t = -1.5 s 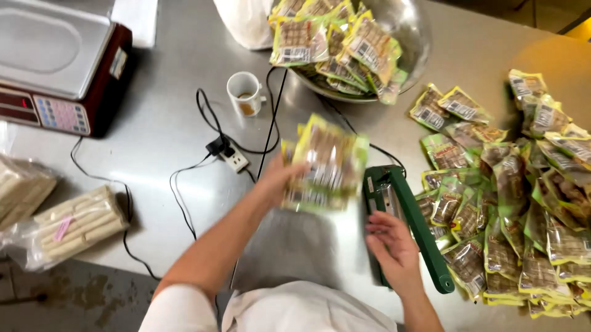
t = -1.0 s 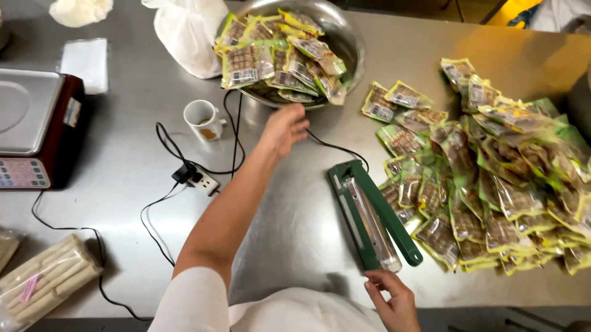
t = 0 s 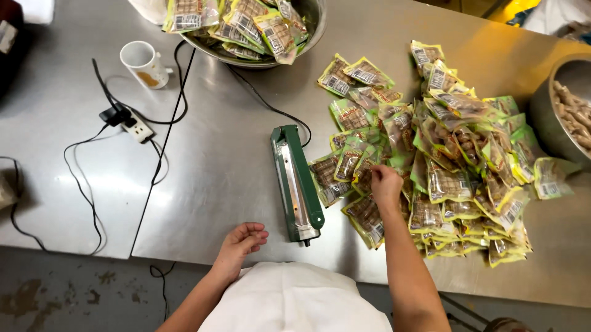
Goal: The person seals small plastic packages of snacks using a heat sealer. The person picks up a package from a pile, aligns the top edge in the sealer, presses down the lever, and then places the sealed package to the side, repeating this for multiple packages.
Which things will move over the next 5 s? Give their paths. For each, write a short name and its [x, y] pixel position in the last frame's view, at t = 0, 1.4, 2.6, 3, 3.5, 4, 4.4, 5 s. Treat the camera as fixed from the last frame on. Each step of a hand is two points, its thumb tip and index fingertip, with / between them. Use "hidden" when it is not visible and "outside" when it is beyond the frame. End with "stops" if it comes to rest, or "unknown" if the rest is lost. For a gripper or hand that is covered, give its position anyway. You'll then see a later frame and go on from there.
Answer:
green heat sealer: [296, 186] [296, 186] [287, 177] [287, 177] [287, 179] [293, 184] stops
green and yellow snack package: hidden [265, 221] [279, 192] [279, 192] [279, 193] [262, 194] [208, 187] [207, 190]
green and yellow snack package: hidden hidden hidden hidden hidden hidden [456, 143] [414, 146]
left hand: [259, 233]/[262, 228] [244, 217]/[253, 215] [277, 193]/[275, 185] [278, 192]/[275, 184] [278, 193]/[274, 185] [255, 196]/[250, 190] [196, 193]/[179, 176] [259, 203]/[263, 191]
right hand: [376, 171]/[371, 167] [288, 186]/[285, 188] [308, 190]/[304, 177] [309, 189]/[304, 176] [309, 190]/[304, 176] [333, 179]/[335, 168] [438, 148]/[455, 143] [429, 126]/[431, 119]

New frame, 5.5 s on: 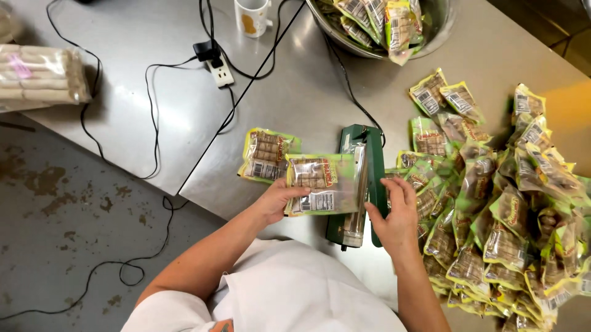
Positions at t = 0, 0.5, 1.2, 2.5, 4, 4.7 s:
green and yellow snack package: [320, 184] [342, 192] [336, 191] [273, 151] stops
green and yellow snack package: hidden hidden hidden [512, 209] [341, 194] [336, 195]
left hand: [312, 192]/[312, 185] [340, 198]/[340, 188] [336, 195]/[336, 186] [274, 169]/[249, 127] [334, 205]/[334, 195] [335, 204]/[336, 195]
right hand: [367, 203]/[379, 184] [375, 201]/[376, 184] [370, 197]/[373, 178] [475, 209]/[478, 206] [384, 200]/[385, 187] [374, 202]/[371, 187]

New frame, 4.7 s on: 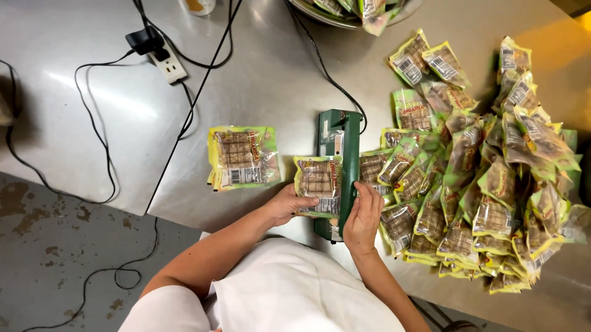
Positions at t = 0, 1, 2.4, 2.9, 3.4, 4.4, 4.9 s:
green and yellow snack package: [320, 186] [319, 182] [254, 153] [254, 153] [254, 153] [254, 153] [260, 135]
green and yellow snack package: hidden hidden [314, 198] [323, 189] [319, 187] [316, 189] [251, 155]
left hand: [320, 199]/[320, 189] [322, 196]/[313, 181] [301, 210]/[300, 201] [324, 200]/[319, 193] [322, 200]/[317, 192] [315, 203]/[302, 183] [242, 180]/[231, 144]
right hand: [360, 199]/[355, 182] [364, 197]/[360, 182] [363, 198]/[367, 179] [361, 199]/[358, 182] [358, 198]/[352, 182] [390, 196]/[386, 188] [492, 186]/[496, 188]

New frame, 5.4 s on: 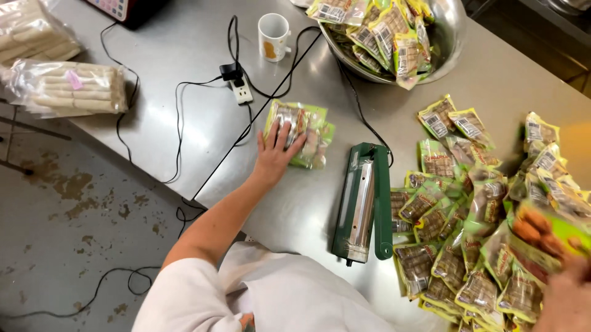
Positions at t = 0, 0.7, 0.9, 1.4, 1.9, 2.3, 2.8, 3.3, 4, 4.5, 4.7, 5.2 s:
green and yellow snack package: [306, 142] [309, 127] stops
green and yellow snack package: [295, 130] [297, 113] stops
green and yellow snack package: [436, 225] [335, 205] [353, 204] [341, 205] [341, 202] [341, 199] [340, 201] [275, 178] stops
green and yellow snack package: hidden hidden hidden hidden hidden hidden hidden hidden [483, 177] [336, 212] [352, 211] [346, 209]
left hand: [280, 154]/[303, 136] [320, 214]/[321, 204] [342, 213]/[339, 202] [347, 214]/[339, 203] [349, 212]/[342, 202] [350, 209]/[341, 201] [341, 212]/[332, 197] [276, 195]/[252, 164] [333, 221]/[339, 212] [326, 218]/[327, 208] [344, 217]/[346, 207] [346, 213]/[344, 202]

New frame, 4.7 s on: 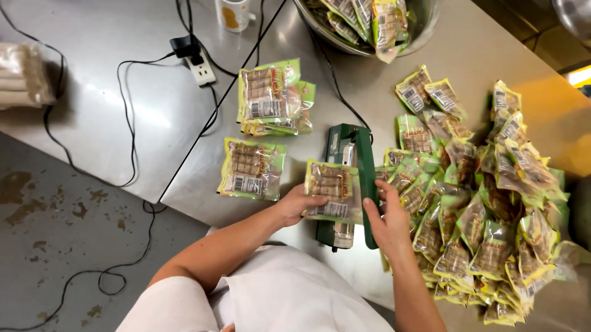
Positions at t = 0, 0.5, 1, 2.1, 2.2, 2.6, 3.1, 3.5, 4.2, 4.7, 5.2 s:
green and yellow snack package: [333, 192] [327, 188] [325, 187] [261, 165] stops
green and yellow snack package: hidden hidden hidden hidden hidden hidden [351, 187] [326, 206] [325, 186] stops
left hand: [327, 201]/[328, 190] [328, 197]/[326, 185] [330, 194]/[327, 184] [259, 186]/[233, 149] [259, 190]/[236, 152] [252, 225]/[252, 209] [302, 177]/[336, 199] [316, 214]/[316, 200] [332, 199]/[320, 183] [333, 197]/[314, 180] [329, 195]/[322, 181]
right hand: [368, 202]/[379, 184] [363, 199]/[362, 184] [363, 198]/[363, 183] [394, 184]/[394, 183] [399, 169]/[403, 171] [409, 168]/[414, 172] [401, 199]/[400, 197] [373, 200]/[380, 183] [363, 202]/[362, 184] stops

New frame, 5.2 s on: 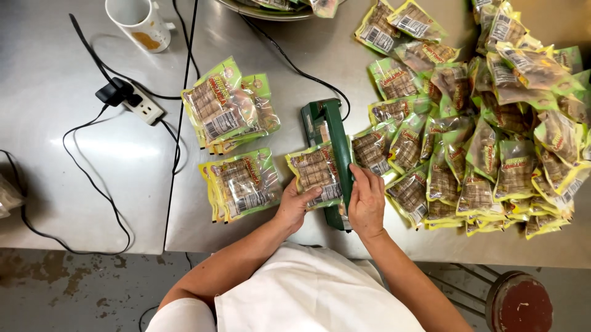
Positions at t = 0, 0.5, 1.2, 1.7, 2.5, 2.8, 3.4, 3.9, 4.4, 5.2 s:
green heat sealer: [331, 163] [339, 172] [339, 172] [339, 172] [337, 171] [335, 169] [334, 166] [340, 171] [340, 171] [345, 169]
green and yellow snack package: [316, 176] [303, 190] [263, 175] [263, 175] [263, 175] [263, 175] [263, 175] [263, 175] hidden hidden
green and yellow snack package: [373, 153] [373, 153] [404, 151] [348, 198] [324, 184] [321, 185] [321, 182] [302, 191] [247, 179] [244, 182]
green and yellow snack package: hidden hidden hidden hidden hidden hidden hidden hidden [484, 147] [315, 210]
left hand: [323, 187]/[313, 173] [308, 209]/[272, 185] [312, 228]/[308, 207] [339, 215]/[336, 191] [326, 192]/[320, 178] [325, 192]/[320, 179] [326, 189]/[317, 176] [297, 202]/[278, 183] [257, 197]/[211, 176] [306, 219]/[306, 207]
right hand: [357, 182]/[351, 165] [391, 161]/[388, 153] [427, 160]/[428, 152] [382, 173]/[386, 155] [368, 190]/[361, 179] [371, 192]/[360, 176] [369, 193]/[358, 177] [440, 177]/[450, 169] [493, 164]/[499, 161] [357, 193]/[358, 173]

